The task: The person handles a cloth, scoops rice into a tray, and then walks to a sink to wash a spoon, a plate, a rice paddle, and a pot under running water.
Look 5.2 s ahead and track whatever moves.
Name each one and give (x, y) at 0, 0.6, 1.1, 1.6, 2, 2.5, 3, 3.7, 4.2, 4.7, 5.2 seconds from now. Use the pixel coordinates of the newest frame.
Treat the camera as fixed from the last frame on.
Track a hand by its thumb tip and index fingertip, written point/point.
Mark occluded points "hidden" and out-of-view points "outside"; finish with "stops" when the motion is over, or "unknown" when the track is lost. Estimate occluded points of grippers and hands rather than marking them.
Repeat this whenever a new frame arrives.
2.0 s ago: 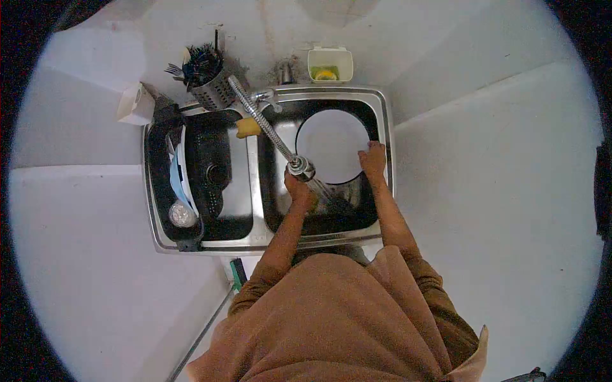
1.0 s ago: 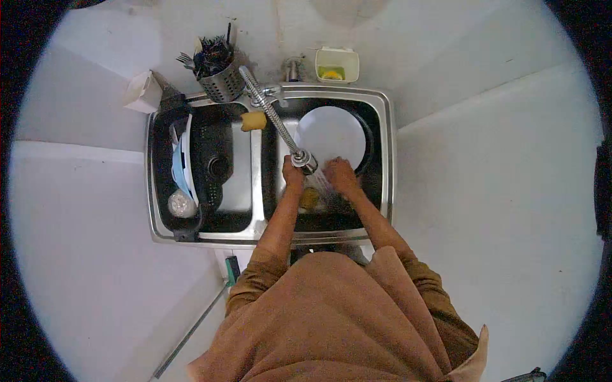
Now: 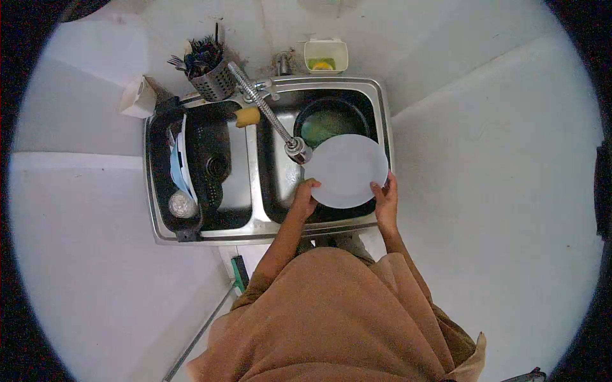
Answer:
white round plate: (346, 171) (272, 191) (256, 198) (275, 192) (277, 198) (275, 195) (264, 185) (277, 191) (255, 179) (254, 178) (261, 178)
yellow dish sponge: (310, 190) (312, 190) (309, 189) (256, 178) (271, 168) (283, 165) (278, 198) (245, 167) (273, 193) (265, 195) (256, 198)
left hand: (317, 183)/(320, 177) (252, 197)/(250, 192) (236, 209)/(232, 197) (244, 190)/(251, 185) (241, 193)/(248, 188) (241, 196)/(249, 190) (234, 185)/(239, 179) (243, 190)/(251, 183) (226, 182)/(233, 177) stops
right hand: (374, 183)/(383, 170) (314, 200)/(312, 193) (305, 197)/(307, 185) (260, 197)/(259, 185) (270, 182)/(269, 170) (277, 176)/(281, 161) (279, 207)/(275, 194) (253, 183)/(250, 168) (274, 207)/(269, 188) (267, 212)/(264, 191) (265, 211)/(257, 197)

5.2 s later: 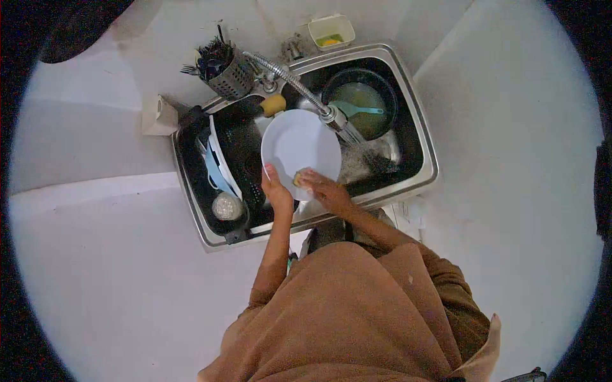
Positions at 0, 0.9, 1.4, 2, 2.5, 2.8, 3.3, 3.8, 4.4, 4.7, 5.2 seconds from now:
white round plate: (301, 155) (318, 173) (278, 174) (267, 179) (291, 166) (270, 164) (285, 172) (320, 158) (360, 136) (365, 136) (344, 162)
yellow dish sponge: (300, 179) (286, 166) (276, 156) (296, 137) (265, 157) (291, 178) (350, 153) (326, 39) stops
left hand: (268, 165)/(277, 159) (309, 187)/(302, 174) (263, 182)/(258, 175) (234, 189)/(237, 181) (244, 181)/(261, 176) (230, 180)/(247, 172) (248, 181)/(261, 176) (282, 168)/(295, 168) (324, 145)/(336, 143) (331, 146)/(327, 142) (330, 166)/(320, 157)
right hand: (312, 189)/(301, 176) (337, 175)/(334, 165) (288, 168)/(280, 154) (299, 143)/(290, 135) (278, 177)/(261, 164) (299, 188)/(282, 181) (354, 159)/(349, 148) (337, 27)/(341, 27) (388, 124)/(384, 120) (385, 129)/(384, 122) (354, 155)/(353, 146)

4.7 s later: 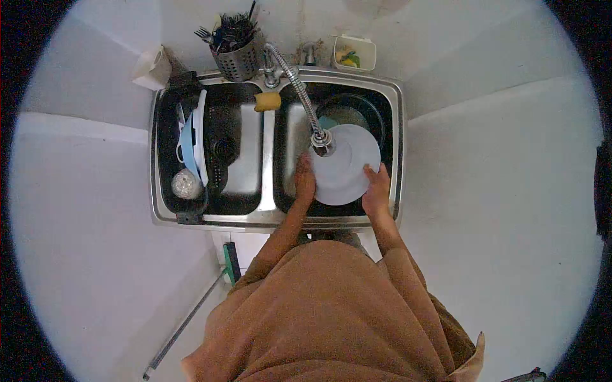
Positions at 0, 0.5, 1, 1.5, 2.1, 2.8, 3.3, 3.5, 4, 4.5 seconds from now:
white round plate: (344, 164) (317, 184) (302, 181) (330, 170) (325, 164) (330, 170) (327, 178) (311, 169) (322, 159) (325, 163)
left hand: (307, 160)/(304, 155) (304, 184)/(296, 170) (283, 194)/(283, 182) (306, 189)/(308, 180) (306, 186)/(301, 173) (310, 186)/(307, 178) (299, 185)/(299, 179) (284, 176)/(287, 172) (293, 167)/(302, 166) (297, 171)/(303, 169)
right hand: (366, 167)/(368, 160) (329, 181)/(331, 173) (322, 185)/(318, 180) (320, 161)/(317, 159) (349, 176)/(354, 162) (351, 184)/(363, 172) (316, 168)/(321, 149) (312, 199)/(306, 179) (348, 161)/(349, 150) (352, 170)/(354, 155)

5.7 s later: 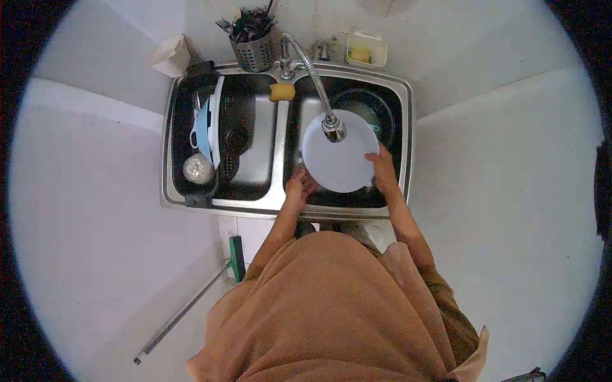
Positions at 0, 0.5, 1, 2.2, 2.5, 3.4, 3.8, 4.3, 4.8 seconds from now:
white round plate: (340, 151) (347, 159) (318, 168) (266, 129) (239, 114) (209, 115) (206, 112) (204, 116) (210, 114)
light blue plate: (203, 130) (203, 130) (203, 130) (203, 130) (181, 119) (182, 119) (180, 117) (178, 123) (185, 128)
white cutting board: (215, 122) (215, 122) (215, 122) (216, 110) (194, 114) (197, 109) (193, 116) (188, 116) (194, 116)
left hand: (301, 169)/(306, 167) (318, 172)/(318, 166) (302, 176)/(297, 161) (217, 140)/(197, 116) (194, 137)/(185, 122) (201, 136)/(188, 114) (208, 144)/(183, 123) (197, 146)/(177, 130) (194, 155)/(183, 130)
right hand: (368, 156)/(367, 143) (375, 166)/(374, 153) (353, 172)/(357, 163) (278, 136)/(280, 128) (251, 124)/(253, 115) (206, 117)/(204, 122) (206, 128)/(208, 122) (207, 140)/(219, 120) (206, 124)/(211, 118)

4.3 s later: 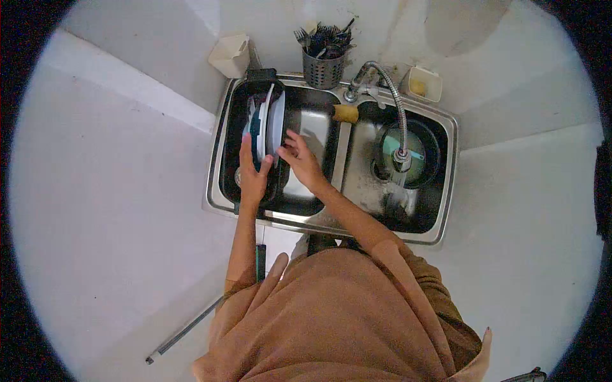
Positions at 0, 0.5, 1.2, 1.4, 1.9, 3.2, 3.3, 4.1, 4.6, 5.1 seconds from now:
white round plate: (276, 126) (282, 125) (322, 81) (277, 89) (261, 115) (267, 120) stops
teal rice paddle: (398, 149) (398, 149) (398, 149) (398, 149) (398, 149) (398, 149) (398, 149) (398, 149) (394, 151) (411, 171)
light blue plate: (251, 129) (253, 135) (262, 138) (269, 148) (264, 145) (273, 139) (274, 138) (279, 128) stops
white cutting board: (264, 124) (266, 125) (277, 131) (282, 146) (275, 124) (275, 124) (275, 124) (290, 127) stops
left hand: (271, 157)/(249, 136) (260, 164)/(252, 137) (271, 163)/(260, 136) (273, 163)/(264, 138) (275, 163)/(270, 148) (271, 142)/(252, 127) (272, 136)/(254, 122) (275, 141)/(258, 128) (325, 183)/(318, 175) (406, 189)/(409, 196)
right hand: (278, 151)/(290, 133) (277, 135)/(281, 129) (335, 97)/(335, 87) (293, 103)/(294, 95) (258, 117)/(266, 113) (269, 115)/(269, 103) (268, 114)/(271, 106) (390, 176)/(384, 175) (399, 158)/(405, 152) (415, 185)/(412, 186)

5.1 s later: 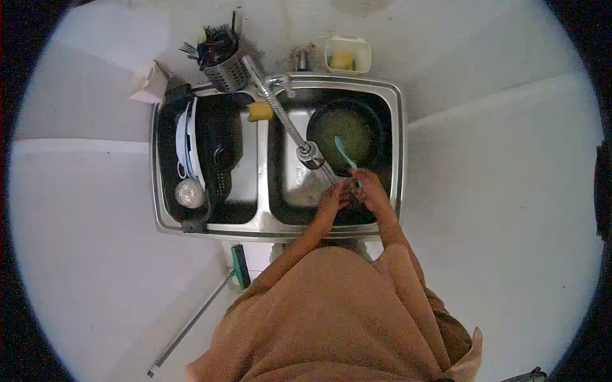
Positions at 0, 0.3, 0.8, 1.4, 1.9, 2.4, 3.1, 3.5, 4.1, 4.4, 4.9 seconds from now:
yellow dish sponge: (342, 61) (342, 61) (342, 61) (339, 58) (338, 61) (353, 140) (296, 174) (297, 170) (299, 164) (304, 159) (313, 183)
teal rice paddle: (347, 159) (341, 172) (291, 190) (286, 181) (290, 176) (291, 184) (287, 183) (288, 176) stops
left hand: (339, 182)/(347, 188) (341, 176)/(349, 184) (296, 195)/(297, 196) (289, 189)/(290, 186) (291, 183)/(293, 183) (292, 189)/(294, 190) (290, 192)/(294, 193) (285, 191)/(288, 192) (287, 190)/(288, 190) (288, 191)/(292, 189) (288, 186)/(280, 175)
right hand: (353, 174)/(351, 175) (347, 189)/(345, 186) (352, 60)/(354, 60) (341, 57)/(344, 46) (342, 59)/(344, 54) (360, 134)/(354, 132) (295, 182)/(287, 169) (290, 183)/(280, 172) (294, 176)/(292, 162) (297, 175)/(293, 162) (306, 186)/(308, 175)

